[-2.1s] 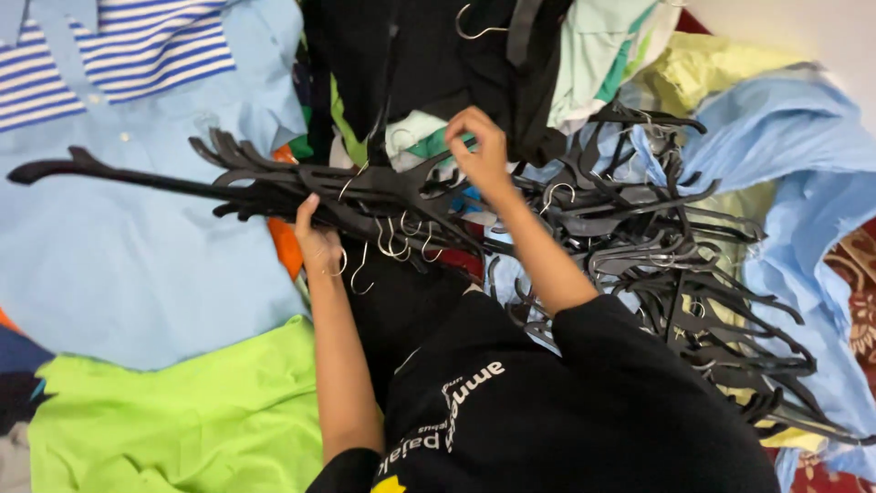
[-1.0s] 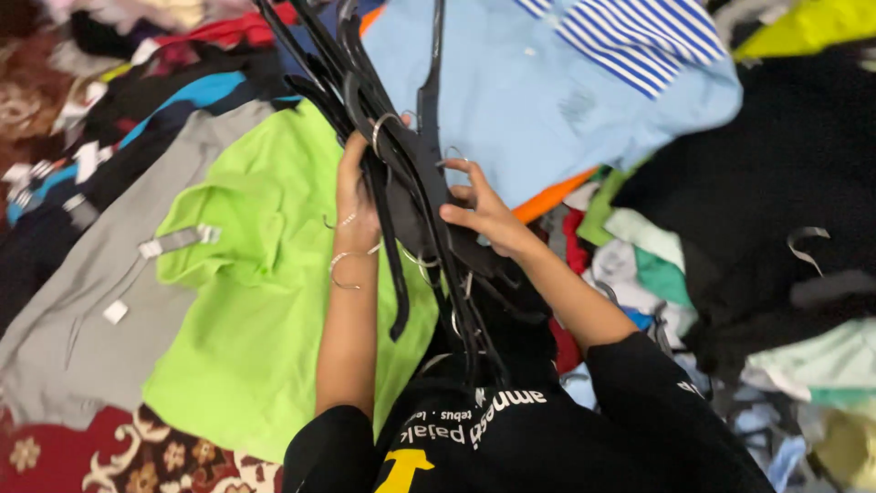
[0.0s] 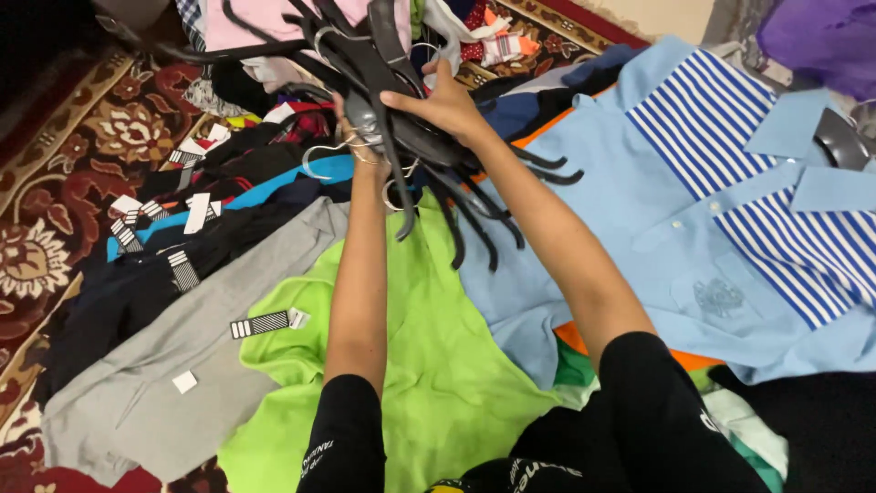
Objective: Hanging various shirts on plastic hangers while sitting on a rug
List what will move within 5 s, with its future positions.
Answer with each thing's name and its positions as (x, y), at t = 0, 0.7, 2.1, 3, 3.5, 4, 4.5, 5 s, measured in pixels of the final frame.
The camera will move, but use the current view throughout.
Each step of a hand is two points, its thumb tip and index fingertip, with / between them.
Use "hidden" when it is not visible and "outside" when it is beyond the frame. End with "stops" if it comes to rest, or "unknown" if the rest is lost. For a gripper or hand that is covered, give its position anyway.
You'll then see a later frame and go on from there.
bunch of black plastic hangers: (390, 110) (418, 136) (451, 140) stops
black plastic hanger: hidden hidden (434, 335) (426, 299) (376, 314) (357, 351) (315, 369) (259, 376)
lime green polo shirt: (404, 363) (404, 363) (404, 363) (404, 381) (382, 428) (378, 444) (376, 435) (382, 414)
left hand: (338, 95)/(370, 79) (378, 191)/(394, 175) (433, 373)/(433, 372) (288, 355)/(272, 336) (261, 404)/(253, 353) (347, 399)/(303, 345) (316, 393)/(268, 379) (266, 407)/(230, 399)
right hand: (386, 97)/(423, 74) (401, 168)/(424, 149) (441, 365)/(451, 316) (428, 311)/(439, 290) (375, 326)/(380, 298) (338, 365)/(333, 348) (326, 380)/(322, 370) (385, 306)/(372, 288)

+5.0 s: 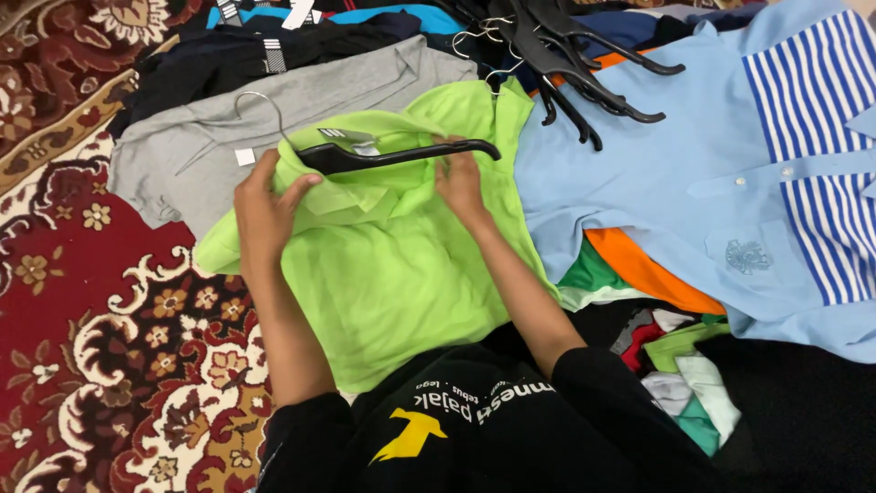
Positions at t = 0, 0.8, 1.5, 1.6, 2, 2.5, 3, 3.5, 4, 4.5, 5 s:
black plastic hanger: (322, 156) (332, 135) (366, 103) (357, 85) (348, 78) stops
lime green polo shirt: (397, 260) (396, 264) (388, 251) (387, 247) (387, 237) stops
left hand: (321, 182)/(293, 163) (327, 158)/(299, 132) (310, 161)/(279, 137) (313, 147)/(281, 128) (317, 114)/(288, 97) (313, 119)/(280, 97) (380, 180)/(374, 170) (366, 180)/(379, 174) (378, 175)/(376, 175) (378, 172)/(376, 170) (387, 175)/(380, 171)
right hand: (438, 163)/(433, 140) (442, 140)/(440, 112) (403, 105)/(410, 95) (392, 89)/(402, 79) (388, 100)/(390, 71) (403, 171)/(410, 137) (394, 181)/(385, 168) (382, 170)/(389, 169) (395, 168)/(395, 171) (385, 174)/(387, 174) (383, 180)/(386, 175)

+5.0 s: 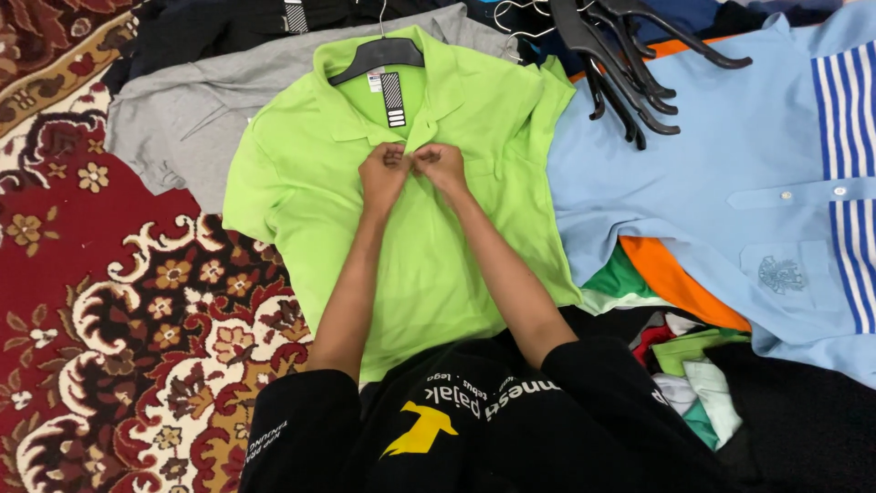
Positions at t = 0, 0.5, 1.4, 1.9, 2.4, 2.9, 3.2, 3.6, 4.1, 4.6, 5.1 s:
black plastic hanger: (383, 51) (383, 51) (383, 51) (383, 51) (383, 51) (384, 52) (381, 50) (370, 29) (382, 43) (341, 109) (604, 119)
lime green polo shirt: (413, 226) (412, 225) (412, 225) (417, 232) (415, 230) (416, 230) (419, 224) (420, 222) (426, 223) (413, 245) (463, 266)
left hand: (411, 155)/(404, 150) (400, 150)/(384, 144) (381, 133)/(374, 134) (393, 123)/(396, 111) (366, 123)/(343, 107) (369, 120)/(354, 91) (371, 119)/(352, 90) (374, 118)/(340, 90) (372, 120)/(339, 94) (353, 126)/(313, 113) (412, 183)/(332, 177)
right hand: (406, 160)/(410, 154) (403, 159)/(409, 152) (417, 126)/(424, 125) (402, 138)/(399, 118) (440, 123)/(438, 101) (411, 66)/(414, 45) (397, 68)/(408, 37) (384, 45)/(392, 12) (456, 58)/(470, 48) (430, 127)/(440, 114) (657, 205)/(672, 194)

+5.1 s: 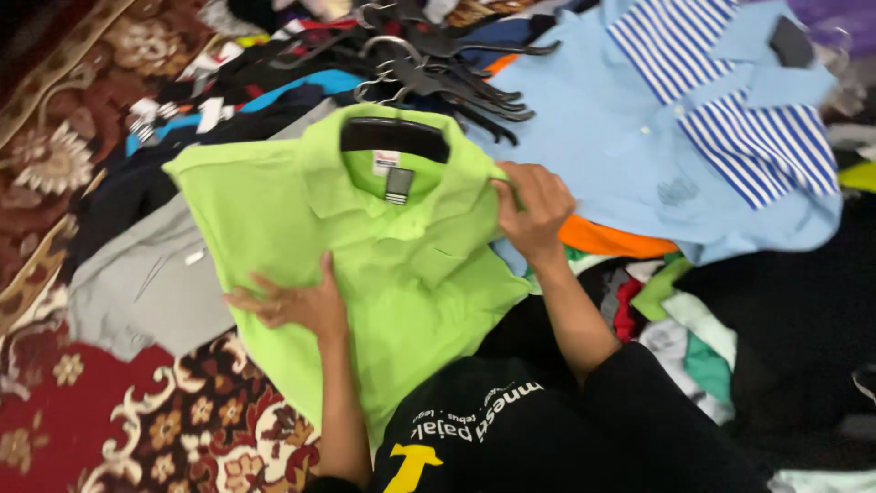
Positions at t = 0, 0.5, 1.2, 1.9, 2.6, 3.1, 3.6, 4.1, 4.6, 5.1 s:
black plastic hanger: (394, 136) (801, 106) outside (806, 57) hidden hidden hidden hidden hidden hidden
lime green polo shirt: (376, 294) (562, 216) (661, 167) (605, 171) stops
gray T-shirt: (157, 281) (157, 281) (157, 281) (157, 281) (157, 281) (157, 281) (157, 281) (242, 231) (240, 228) (244, 234)
left hand: (327, 250)/(250, 272) (473, 297)/(468, 274) (462, 179)/(458, 160) (510, 191)/(525, 167) (572, 187)/(563, 154) (510, 214)/(506, 199) (272, 264)/(270, 256) (201, 315)/(172, 326) (196, 313)/(172, 320) (167, 341)/(158, 345)
right hand: (489, 179)/(497, 166) (827, 218)/(838, 214) outside (767, 125)/(814, 93) (705, 94)/(734, 67) (586, 181)/(597, 166) (391, 221)/(387, 212) (375, 220)/(384, 218) (370, 220)/(379, 218) (392, 209)/(396, 208)

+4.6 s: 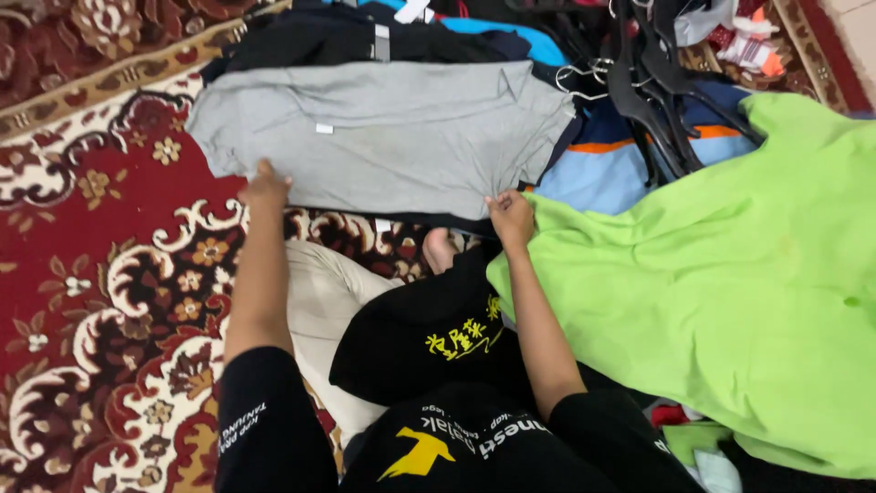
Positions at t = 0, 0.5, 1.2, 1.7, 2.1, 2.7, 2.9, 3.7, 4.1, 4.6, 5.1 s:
gray T-shirt: (383, 137) (389, 148) (407, 222) (399, 228) (391, 250) (435, 230) (428, 231) (422, 194) (424, 211) (438, 208) (440, 207)
left hand: (289, 179)/(268, 172) (254, 187)/(245, 186) (246, 255)/(225, 253) (224, 253)/(217, 253) (152, 270)/(181, 280) (141, 241)/(161, 241) (191, 223)/(212, 244) (194, 216)/(173, 192) (273, 248)/(275, 262) (263, 253)/(250, 232) (311, 269)/(303, 255)
right hand: (489, 200)/(497, 203) (520, 205)/(524, 207) (507, 243)/(514, 249) (509, 215)/(520, 224) (633, 203)/(623, 200) (720, 199)/(724, 183) (613, 218)/(623, 198) (635, 199)/(653, 172) (563, 239)/(565, 244) (596, 223)/(592, 220) (541, 262)/(547, 254)

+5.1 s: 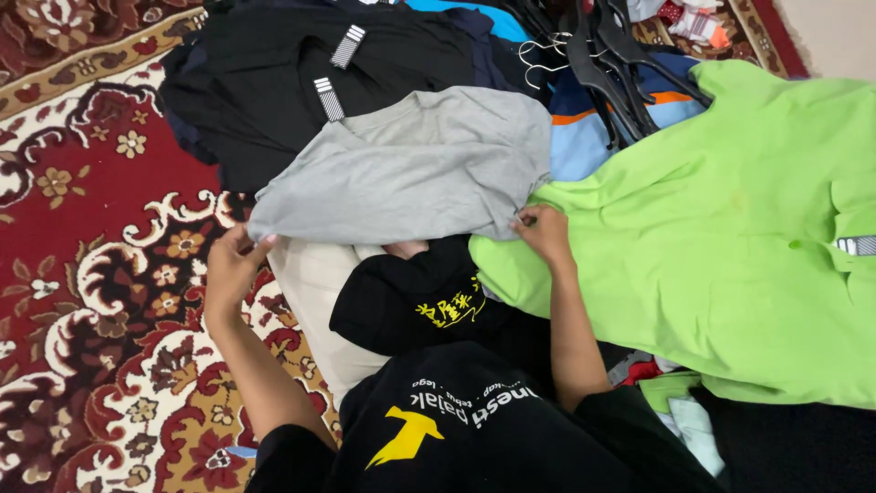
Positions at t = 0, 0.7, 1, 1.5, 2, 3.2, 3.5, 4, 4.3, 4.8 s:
bunch of black plastic hangers: (605, 58) (605, 58) (605, 58) (605, 58) (605, 58) (605, 58) (605, 58) (605, 58) (614, 41) (619, 40)
gray T-shirt: (408, 175) (422, 208) (434, 211) (407, 153) (395, 75) (413, 218) stops
left hand: (281, 239)/(273, 226) (255, 240)/(262, 237) (191, 233)/(190, 227) (192, 88)/(203, 95) (76, 66)/(98, 45) (285, 204)/(272, 197) (338, 170)/(322, 144) stops
right hand: (511, 227)/(516, 218) (562, 217)/(557, 208) (609, 216)/(609, 189) (617, 82)/(616, 81) (682, 58)/(704, 42) (529, 205)/(535, 196) (487, 173)/(499, 140) (598, 97)/(594, 95) (604, 99)/(612, 94) (617, 120)/(617, 115)

